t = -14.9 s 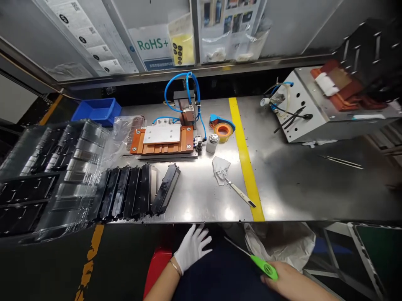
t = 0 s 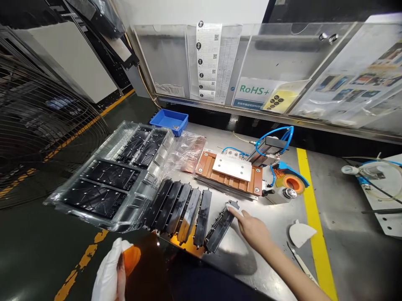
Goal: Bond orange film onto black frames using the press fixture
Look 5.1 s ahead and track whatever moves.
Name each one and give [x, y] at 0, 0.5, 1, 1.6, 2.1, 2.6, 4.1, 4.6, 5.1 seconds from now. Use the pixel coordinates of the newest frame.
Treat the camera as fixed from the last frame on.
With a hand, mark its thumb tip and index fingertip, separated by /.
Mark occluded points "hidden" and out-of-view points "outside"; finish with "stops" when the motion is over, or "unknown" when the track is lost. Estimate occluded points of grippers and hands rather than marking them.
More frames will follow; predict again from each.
small white wiping cloth: [234, 212] [214, 207] [206, 201] [204, 189] [196, 195] [207, 194] hidden [315, 179] [295, 184]
stack of orange film sheets: hidden hidden hidden [149, 284] [143, 292] [140, 298] [192, 220] [188, 200] hidden
right hand: [243, 218]/[230, 208] [227, 215]/[209, 209] [216, 203]/[201, 197] [208, 194]/[199, 187] [199, 199]/[191, 193] [211, 200]/[201, 193] unknown

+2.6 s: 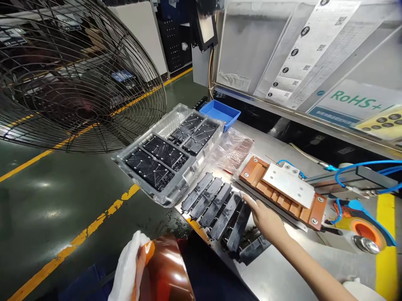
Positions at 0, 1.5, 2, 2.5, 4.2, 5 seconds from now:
small white wiping cloth: [247, 199] hidden outside [371, 232] stops
stack of orange film sheets: [168, 266] [234, 221] [233, 199] hidden [298, 284] [280, 253]
single orange film sheet: hidden hidden hidden hidden outside [345, 290]
left hand: [141, 238]/[142, 240] [233, 201]/[219, 200] [250, 171]/[243, 165] unknown

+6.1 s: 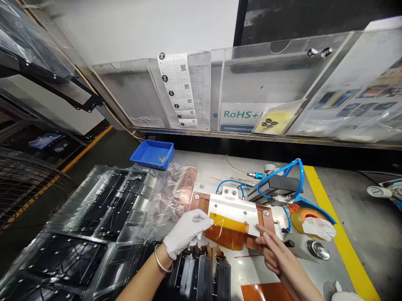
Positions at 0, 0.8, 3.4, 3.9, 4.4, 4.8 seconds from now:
single orange film sheet: [231, 233] [233, 219] [237, 227] stops
black plastic frame: hidden hidden [233, 243] [235, 224] [235, 220] [234, 219]
left hand: [214, 220]/[208, 226] [211, 208]/[206, 212] [244, 259]/[231, 245] [232, 245]/[237, 234] [246, 250]/[239, 217] [217, 224]/[210, 203]
right hand: [264, 233]/[254, 230] [254, 216]/[264, 228] unknown

